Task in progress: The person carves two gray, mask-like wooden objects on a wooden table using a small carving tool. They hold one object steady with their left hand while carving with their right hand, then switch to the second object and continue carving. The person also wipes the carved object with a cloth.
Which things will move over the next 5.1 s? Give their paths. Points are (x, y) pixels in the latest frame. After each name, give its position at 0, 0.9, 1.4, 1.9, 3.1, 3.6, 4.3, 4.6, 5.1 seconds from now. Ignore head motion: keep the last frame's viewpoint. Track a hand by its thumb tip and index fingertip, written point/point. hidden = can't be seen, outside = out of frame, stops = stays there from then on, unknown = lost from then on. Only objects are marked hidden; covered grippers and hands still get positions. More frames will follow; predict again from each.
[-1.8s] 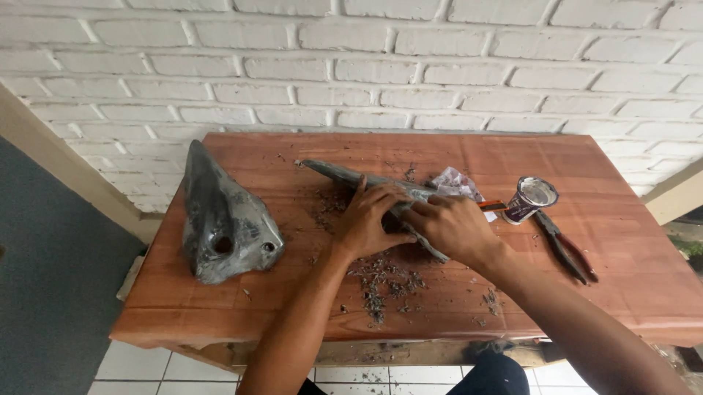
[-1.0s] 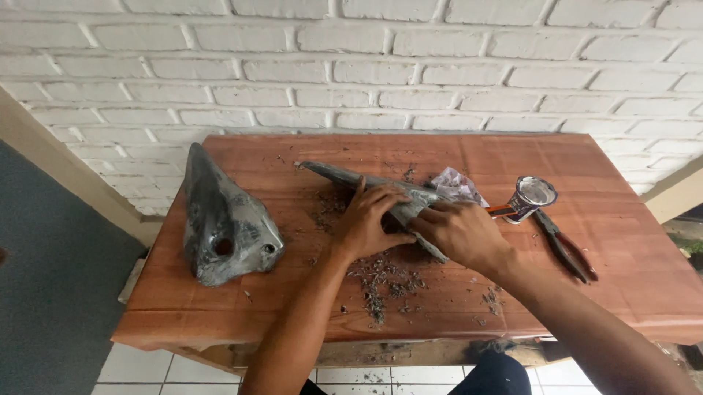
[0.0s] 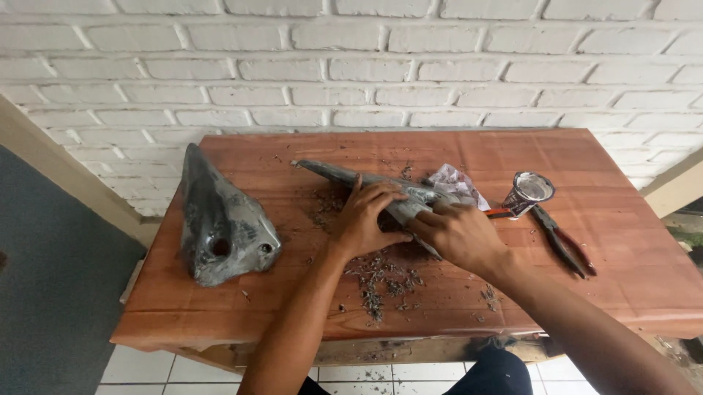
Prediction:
orange-handled carving blade: (497, 213) (501, 218) (504, 224) (506, 226) (504, 224) (514, 230) (524, 260) (522, 267) (519, 279)
right hand: (416, 224)/(423, 232) (417, 224)/(423, 230) (423, 225)/(423, 228) (424, 232)/(426, 234) (419, 233)/(424, 234) (435, 245)/(435, 244) (453, 245)/(447, 245) (459, 256)/(446, 251) (450, 259)/(439, 246)

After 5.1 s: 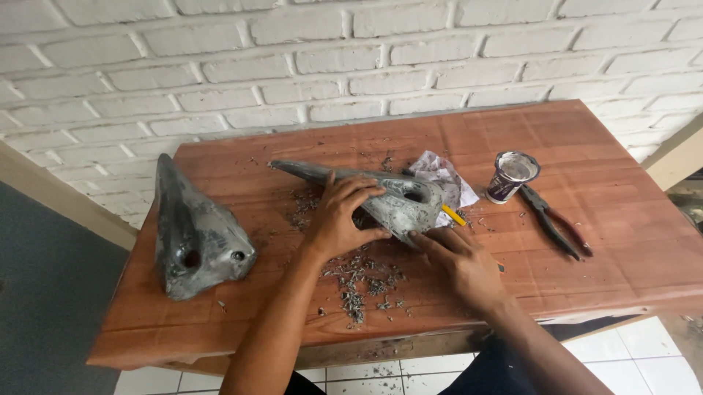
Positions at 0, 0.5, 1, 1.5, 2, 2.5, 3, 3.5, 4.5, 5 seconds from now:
orange-handled carving blade: (501, 268) (505, 276) (487, 258) (491, 270) (495, 284) hidden hidden hidden (480, 277) (480, 270)
right hand: (428, 252)/(415, 239) (427, 257)/(420, 248) (413, 235)/(401, 226) (421, 241)/(409, 234) (426, 248)/(415, 241) (415, 238)/(408, 226) (412, 237)/(406, 228) (414, 239)/(405, 229) (408, 227)/(402, 221) (407, 228)/(402, 222)

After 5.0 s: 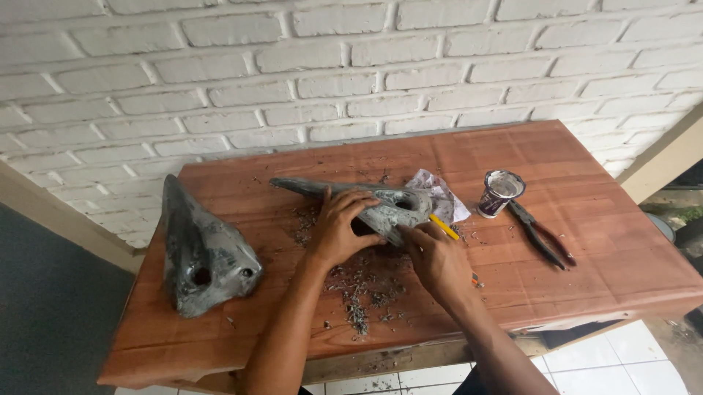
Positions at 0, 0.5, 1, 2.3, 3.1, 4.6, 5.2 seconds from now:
orange-handled carving blade: (476, 278) (476, 281) (469, 266) (468, 264) (471, 259) (493, 261) hidden
left hand: (382, 241)/(380, 202) (382, 242)/(380, 203) (381, 242)/(380, 203) (383, 238)/(380, 200) (382, 240)/(381, 200) (375, 216)/(371, 217) (350, 195)/(358, 198)
right hand: (406, 241)/(402, 235) (411, 245)/(403, 237) (404, 236)/(394, 227) (399, 234)/(392, 221) (407, 239)/(396, 234) (422, 232)/(415, 225) (446, 206)/(436, 180)

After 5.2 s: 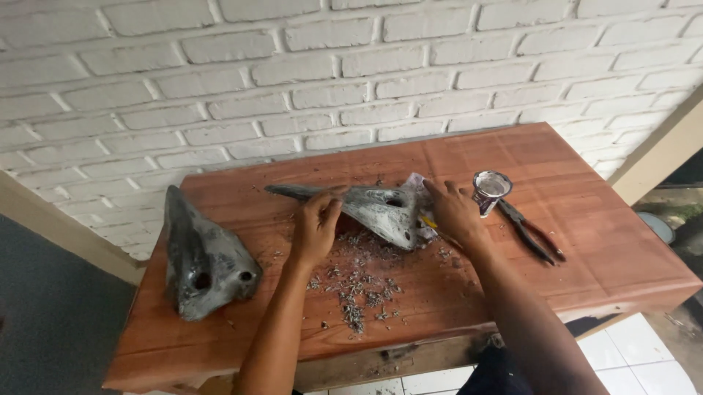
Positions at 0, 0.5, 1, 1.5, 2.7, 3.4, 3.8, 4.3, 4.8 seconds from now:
gray pointed mask-like carving: (376, 210) (376, 210) (376, 210) (376, 210) (374, 201) (358, 197) (368, 206) (382, 208) (384, 208)
orange-handled carving blade: hidden hidden (479, 246) (479, 246) (479, 246) (479, 246) (470, 239) (459, 229) (449, 220)
crumpled stained white cloth: (420, 190) (414, 161) (385, 166) (381, 185) (411, 171) (364, 214) (400, 195) (418, 165) (423, 179)
left hand: (340, 198)/(349, 202) (343, 162)/(363, 156) (341, 170)/(366, 154) (351, 162)/(373, 160) (368, 188)/(372, 173) (353, 220)/(356, 174) (364, 234)/(366, 185) (378, 244)/(380, 201) (383, 244)/(385, 206)
right hand: (438, 208)/(426, 184) (425, 171)/(430, 158) (387, 183)/(386, 173) (389, 181)/(382, 167) (419, 164)/(399, 172) (368, 237)/(363, 230) (405, 200)/(403, 186) (418, 176)/(420, 159) (448, 222)/(449, 218)

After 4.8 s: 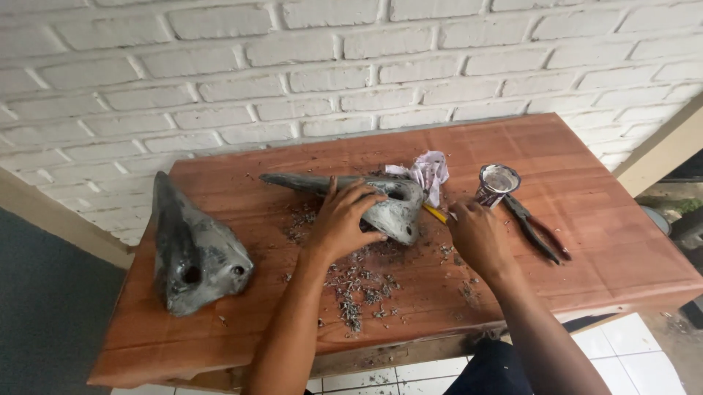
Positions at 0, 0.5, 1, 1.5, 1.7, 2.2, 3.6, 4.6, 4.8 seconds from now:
orange-handled carving blade: (453, 216) (465, 213) (405, 234) (401, 238) (395, 238) (391, 226) hidden hidden hidden
left hand: (383, 240)/(386, 200) (380, 244)/(382, 200) (379, 240)/(381, 196) (372, 242)/(371, 194) stops
right hand: (450, 217)/(452, 212) (466, 229)/(466, 213) (408, 247)/(402, 229) (409, 255)/(398, 239) (404, 257)/(395, 243) (400, 250)/(394, 233) (401, 253)/(396, 233) (406, 254)/(397, 234) (402, 235)/(391, 216)

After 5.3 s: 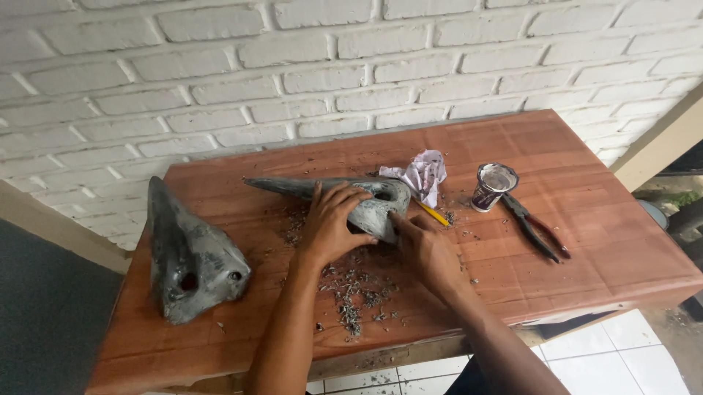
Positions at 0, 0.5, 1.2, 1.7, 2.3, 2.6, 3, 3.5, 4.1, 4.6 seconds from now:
right hand: (402, 237)/(390, 217) (403, 256)/(393, 235) (401, 244)/(388, 223) (404, 253)/(395, 236) (408, 252)/(395, 235) (399, 233)/(386, 220) (405, 250)/(395, 234) (402, 252)/(393, 231) (400, 237)/(392, 215) (397, 220)/(389, 206)

